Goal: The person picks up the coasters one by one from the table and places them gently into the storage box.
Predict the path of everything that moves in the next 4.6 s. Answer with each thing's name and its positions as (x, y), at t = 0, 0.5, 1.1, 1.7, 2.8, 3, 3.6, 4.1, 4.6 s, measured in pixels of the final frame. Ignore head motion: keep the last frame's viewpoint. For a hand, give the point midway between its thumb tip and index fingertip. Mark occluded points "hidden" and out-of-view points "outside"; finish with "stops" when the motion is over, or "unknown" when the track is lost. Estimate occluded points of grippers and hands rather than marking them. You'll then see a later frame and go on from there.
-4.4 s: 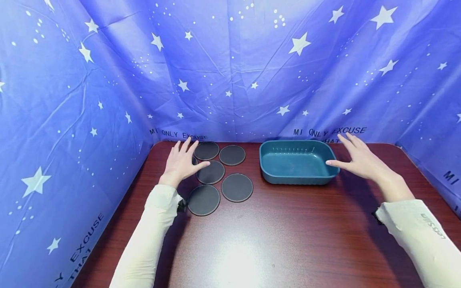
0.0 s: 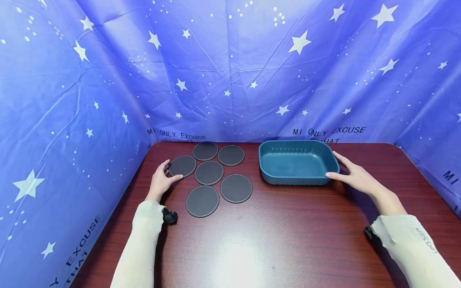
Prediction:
round black coaster: (182, 166) (182, 166) (183, 167) (180, 164) (177, 163) (178, 163) (181, 158) (189, 158) (196, 156)
left hand: (177, 168) (179, 169) (181, 168) (177, 166) (168, 166) (168, 166) (171, 163) (178, 163) (185, 160)

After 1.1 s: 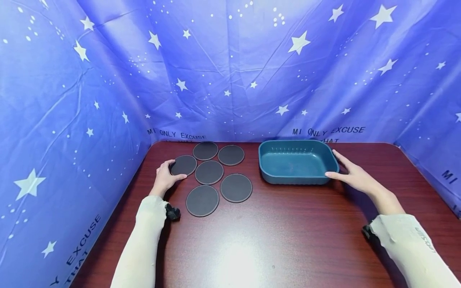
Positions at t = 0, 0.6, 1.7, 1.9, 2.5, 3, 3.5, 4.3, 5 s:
round black coaster: (183, 166) (180, 164) (177, 163) (178, 162) (181, 158) (189, 157) (197, 156) (206, 156) (217, 155)
left hand: (181, 168) (177, 166) (168, 166) (168, 165) (171, 163) (178, 162) (185, 160) (197, 160) (206, 157)

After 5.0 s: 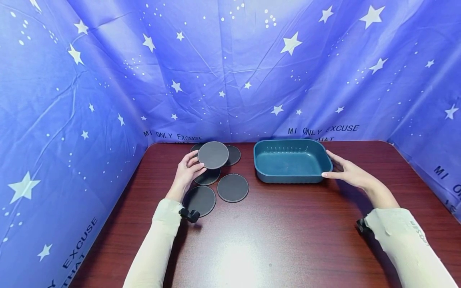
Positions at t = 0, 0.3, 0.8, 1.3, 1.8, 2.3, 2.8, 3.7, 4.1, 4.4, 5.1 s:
round black coaster: (213, 155) (218, 154) (227, 152) (235, 151) (243, 151) (252, 151) (262, 153) (281, 158) (288, 162) (291, 164) (291, 168)
left hand: (202, 158) (208, 156) (216, 154) (224, 153) (233, 152) (242, 152) (253, 151) (274, 154) (282, 157) stops

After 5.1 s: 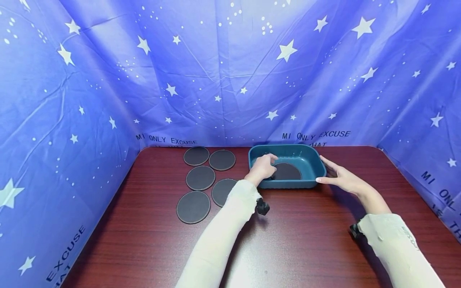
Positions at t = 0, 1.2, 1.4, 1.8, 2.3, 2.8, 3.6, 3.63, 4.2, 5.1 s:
left hand: (281, 163) (279, 163) (277, 163) (270, 165) (255, 169) (236, 173) (208, 183) (207, 183) (194, 187) (187, 195)

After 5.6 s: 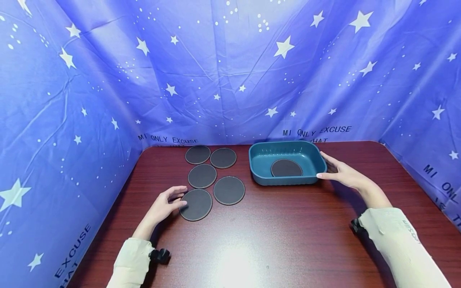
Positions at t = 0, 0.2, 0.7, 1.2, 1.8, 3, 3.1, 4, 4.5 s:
round black coaster: (195, 205) (195, 205) (195, 205) (195, 204) (197, 205) (199, 207) (199, 207) (206, 204) (213, 199)
left hand: (188, 196) (189, 198) (191, 203) (194, 206) (196, 203) (190, 199) (190, 199) (196, 197) (202, 192)

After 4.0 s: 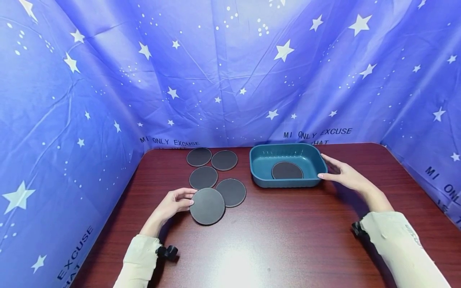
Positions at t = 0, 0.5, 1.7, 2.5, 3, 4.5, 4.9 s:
round black coaster: (207, 206) (214, 201) (228, 184) (235, 175) (242, 171) (265, 160) (272, 159)
left hand: (197, 199) (204, 194) (217, 178) (223, 171) (230, 167) (255, 156) (262, 155)

